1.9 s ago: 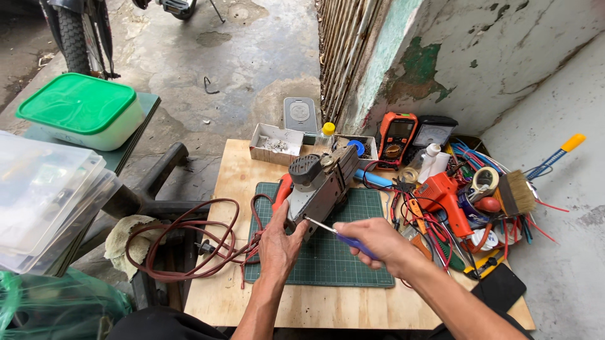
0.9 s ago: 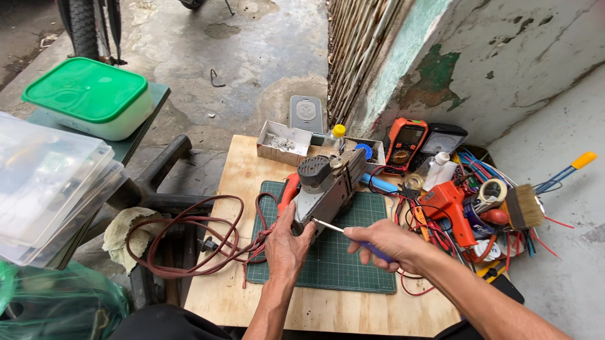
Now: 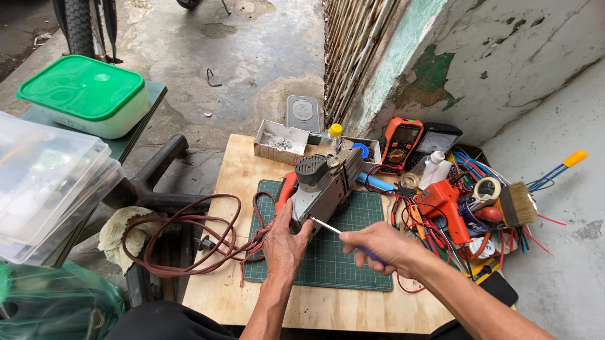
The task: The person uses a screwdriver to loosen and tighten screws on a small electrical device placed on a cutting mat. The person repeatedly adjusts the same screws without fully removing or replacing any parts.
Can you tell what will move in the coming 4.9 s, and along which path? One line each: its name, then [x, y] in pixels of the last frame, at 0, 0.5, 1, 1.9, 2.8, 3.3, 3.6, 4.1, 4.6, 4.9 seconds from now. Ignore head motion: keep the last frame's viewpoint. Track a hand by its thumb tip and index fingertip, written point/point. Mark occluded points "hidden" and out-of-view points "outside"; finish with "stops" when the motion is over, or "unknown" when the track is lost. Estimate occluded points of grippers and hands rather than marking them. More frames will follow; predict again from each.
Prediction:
left hand: [310, 223]/[289, 199] [311, 225]/[290, 200] [311, 226]/[291, 202] [325, 226]/[328, 224] [331, 224]/[318, 228] [344, 245]/[338, 242] [339, 219]/[343, 226] [335, 222]/[341, 223] stops
right hand: [341, 236]/[343, 253] [341, 233]/[348, 254] [346, 244]/[355, 255] [380, 220]/[371, 231] [372, 246]/[368, 241] [372, 255]/[366, 258] [375, 257]/[367, 259] [386, 239]/[381, 267] [377, 259]/[374, 242] [382, 241]/[370, 266]

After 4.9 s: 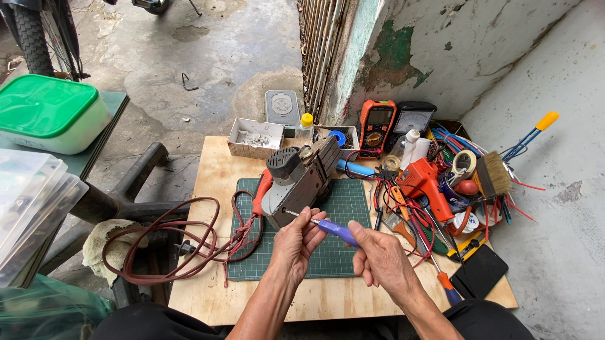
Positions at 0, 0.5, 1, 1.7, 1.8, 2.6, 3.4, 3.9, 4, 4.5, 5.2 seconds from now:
right hand: [351, 225]/[344, 251] [348, 237]/[347, 221] [348, 241]/[343, 220] [351, 240]/[342, 222] [351, 242]/[343, 225] [345, 246]/[334, 245] [360, 221]/[357, 210] [349, 231]/[349, 208] [364, 214]/[352, 224] [358, 222]/[353, 209] [362, 219]/[351, 232]

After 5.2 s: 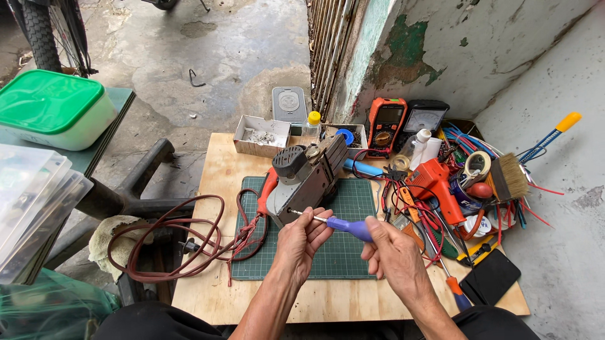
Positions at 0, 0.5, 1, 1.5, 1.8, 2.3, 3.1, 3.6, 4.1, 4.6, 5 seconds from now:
purple-handled screwdriver: [336, 223] [336, 221] [350, 225] [369, 223] [380, 213] [383, 219] [397, 218] [400, 221] [398, 216] [387, 210] [385, 212]
left hand: [310, 209]/[323, 210] [313, 208]/[326, 208] [293, 207]/[304, 205] [316, 238]/[317, 245] [301, 246]/[294, 241] [304, 240]/[293, 243] [312, 242]/[289, 225] [343, 235]/[312, 211] [356, 237]/[346, 213] [285, 221]/[264, 203] [264, 212]/[257, 192]
right hand: [370, 221]/[358, 235] [368, 219]/[358, 217] [374, 237]/[368, 222] [390, 233]/[386, 225] [400, 227]/[401, 223] [403, 236]/[404, 232] [417, 236]/[419, 232] [423, 240]/[418, 235] [419, 234]/[417, 230] [401, 229]/[390, 210] [398, 228]/[390, 218]

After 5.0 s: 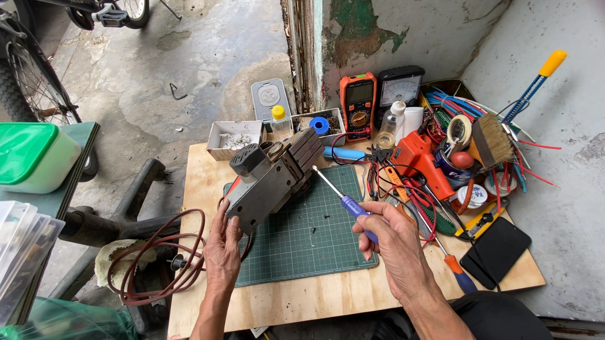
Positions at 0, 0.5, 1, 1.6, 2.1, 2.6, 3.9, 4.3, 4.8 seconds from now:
purple-handled screwdriver: [349, 203] [316, 220] [287, 237] [286, 236] [281, 236] [295, 238] [315, 200] stops
left hand: [234, 220]/[227, 201] [231, 221]/[225, 201] [248, 229]/[216, 204] [250, 236]/[249, 224] [252, 235]/[252, 222] [260, 225]/[262, 222] [272, 186]/[239, 171] [272, 190]/[241, 183] [272, 190]/[242, 180]
right hand: [362, 219]/[357, 208] [329, 228]/[322, 224] [297, 243]/[292, 243] [295, 243]/[291, 243] [289, 242]/[287, 244] [305, 243]/[302, 243] [322, 209]/[320, 210] stops

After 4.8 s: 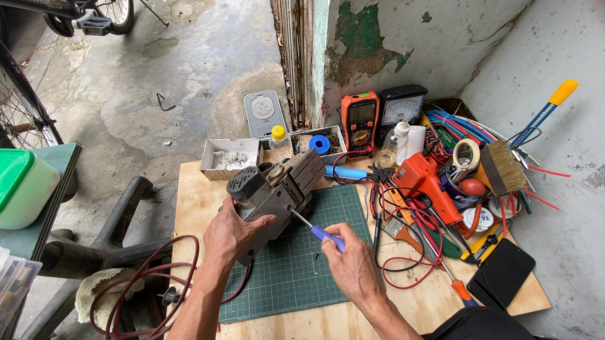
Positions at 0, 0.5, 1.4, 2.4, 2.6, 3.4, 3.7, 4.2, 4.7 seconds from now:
purple-handled screwdriver: [319, 231] [318, 230] [314, 261] [317, 258] [310, 252] [312, 259] stops
gray electric planer with red handle and cord: [274, 196] [273, 197] [271, 214] [271, 216] stops
left hand: [273, 217]/[239, 205] [273, 217]/[241, 203] [262, 238]/[233, 214] [264, 240]/[238, 212] [262, 238]/[235, 214] [258, 237]/[253, 230] [306, 237]/[308, 251] [301, 237]/[310, 236] [307, 233]/[314, 240]
right hand: [326, 241]/[324, 241] [328, 240]/[326, 240] [311, 256]/[306, 265] [309, 252]/[307, 269] [308, 256]/[317, 247] [306, 257]/[305, 262] [311, 261]/[315, 246] [320, 268]/[325, 258] [319, 271]/[324, 267]

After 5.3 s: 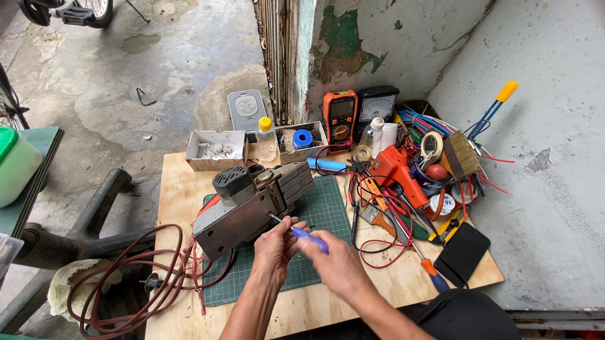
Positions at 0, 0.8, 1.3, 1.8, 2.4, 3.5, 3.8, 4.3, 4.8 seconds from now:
right hand: [301, 239]/[305, 246] [310, 255]/[296, 234] [475, 236]/[476, 233] [451, 247]/[492, 251] [445, 246]/[492, 251] [304, 222]/[314, 245] [309, 252]/[296, 227] [302, 250]/[296, 226] [318, 255]/[301, 226]

